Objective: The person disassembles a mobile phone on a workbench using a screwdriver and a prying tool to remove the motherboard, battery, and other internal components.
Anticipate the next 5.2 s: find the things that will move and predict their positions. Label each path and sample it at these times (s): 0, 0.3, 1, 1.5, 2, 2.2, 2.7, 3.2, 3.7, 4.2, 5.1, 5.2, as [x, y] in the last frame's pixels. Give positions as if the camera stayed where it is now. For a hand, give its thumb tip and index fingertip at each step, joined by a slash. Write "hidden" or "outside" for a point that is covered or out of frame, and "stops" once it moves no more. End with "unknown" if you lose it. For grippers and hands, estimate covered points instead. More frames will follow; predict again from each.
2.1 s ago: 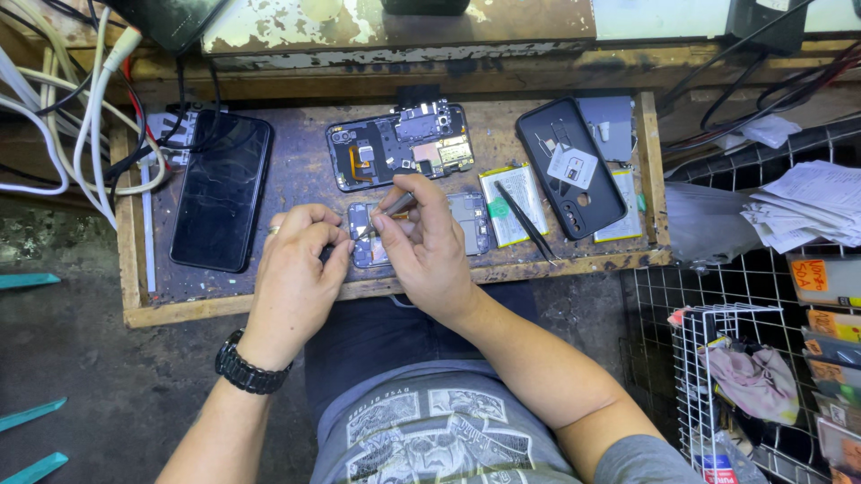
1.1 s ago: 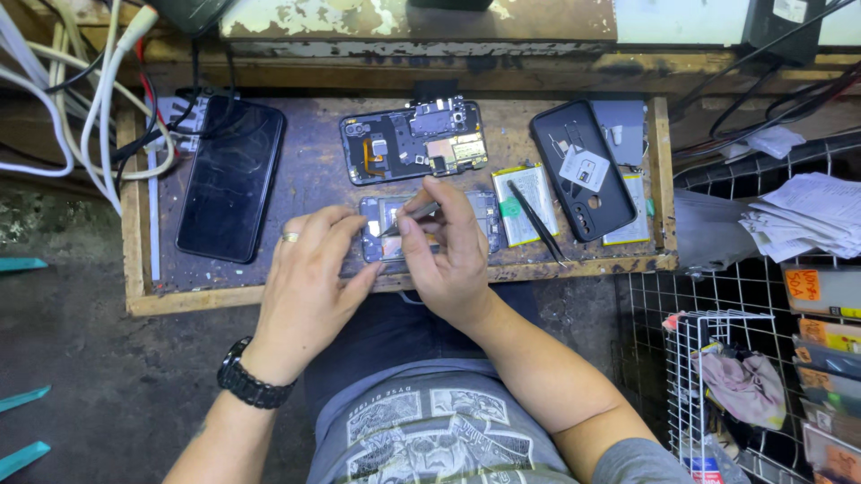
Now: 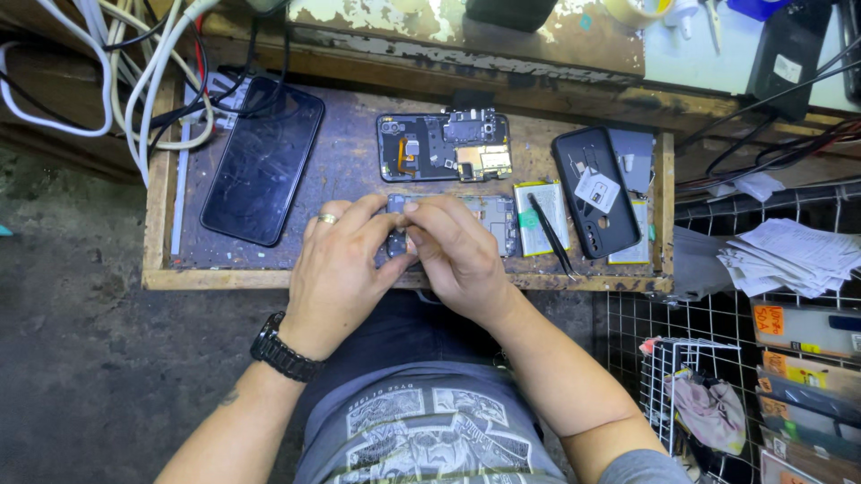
small metal precision screwdriver: [406, 222] [410, 214] [410, 220] [403, 223] [407, 219] [405, 220] [408, 214] [410, 221] [447, 221] [439, 229] [425, 231] [426, 231]
right hand: [409, 231]/[408, 206] [420, 224]/[416, 197] [423, 230]/[419, 197] [411, 234]/[407, 203] [419, 232]/[413, 196] [418, 226]/[414, 194] [419, 231]/[415, 200] [425, 233]/[430, 199] [444, 230]/[468, 196] [431, 238]/[457, 202] [424, 238]/[440, 205] [423, 238]/[438, 206]

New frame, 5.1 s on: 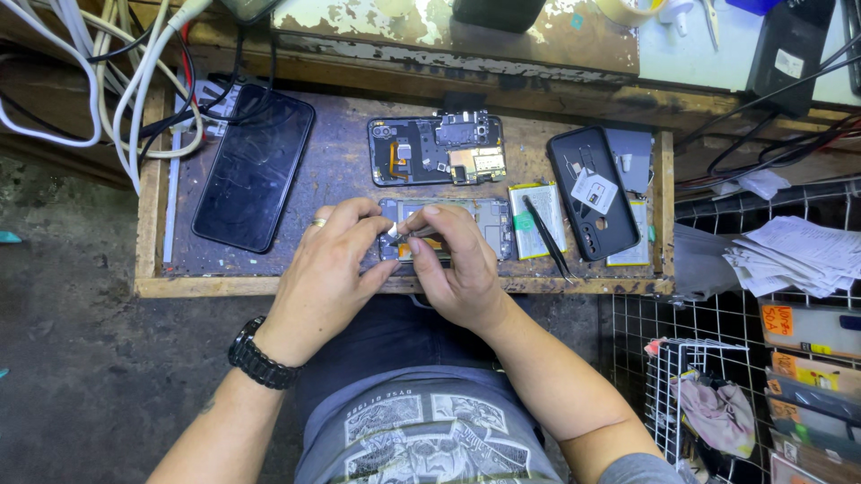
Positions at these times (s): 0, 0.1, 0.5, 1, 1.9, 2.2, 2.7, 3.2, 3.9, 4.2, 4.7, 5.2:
small metal precision screwdriver: [416, 233] [417, 233] [389, 239] [391, 234] [399, 240] [397, 237] [404, 238] [405, 239] [427, 239] [423, 250] [411, 258] [386, 258]
left hand: [392, 269]/[389, 227] [392, 268]/[389, 227] [381, 269]/[391, 226] [366, 246]/[388, 222] [362, 253]/[388, 229] [360, 254]/[390, 231] [367, 251]/[384, 229] [371, 252]/[379, 230] [382, 261]/[383, 233] [379, 269]/[391, 235] [374, 262]/[388, 234] [369, 255]/[388, 234]
right hand: [416, 239]/[429, 207] [415, 240]/[428, 208] [401, 251]/[393, 230] [397, 248]/[398, 220] [402, 253]/[402, 224] [404, 247]/[403, 219] [408, 244]/[405, 211] [407, 251]/[407, 217] [427, 248]/[448, 209] [420, 257]/[438, 227] [412, 260]/[423, 238] [395, 277]/[384, 261]

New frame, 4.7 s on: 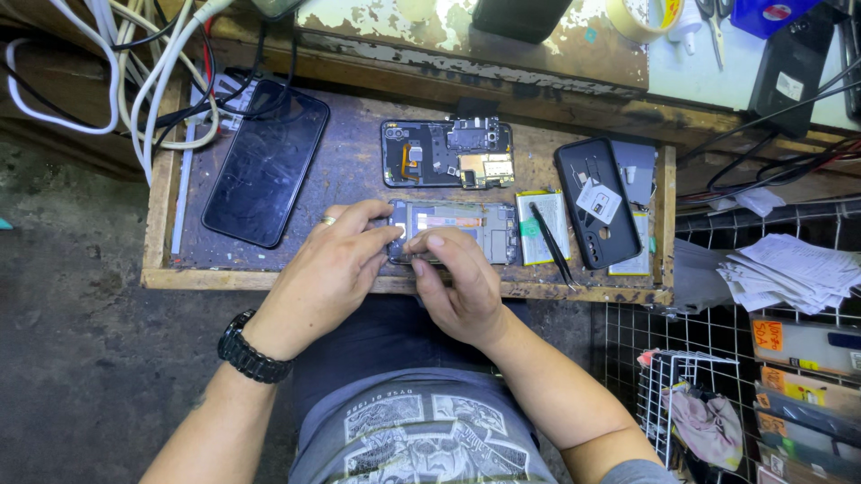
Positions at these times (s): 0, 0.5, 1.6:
small metal precision screwdriver: [420, 255] [395, 255] [404, 249]
right hand: [419, 259]/[434, 236] [402, 274]/[395, 257] [403, 262]/[405, 236]

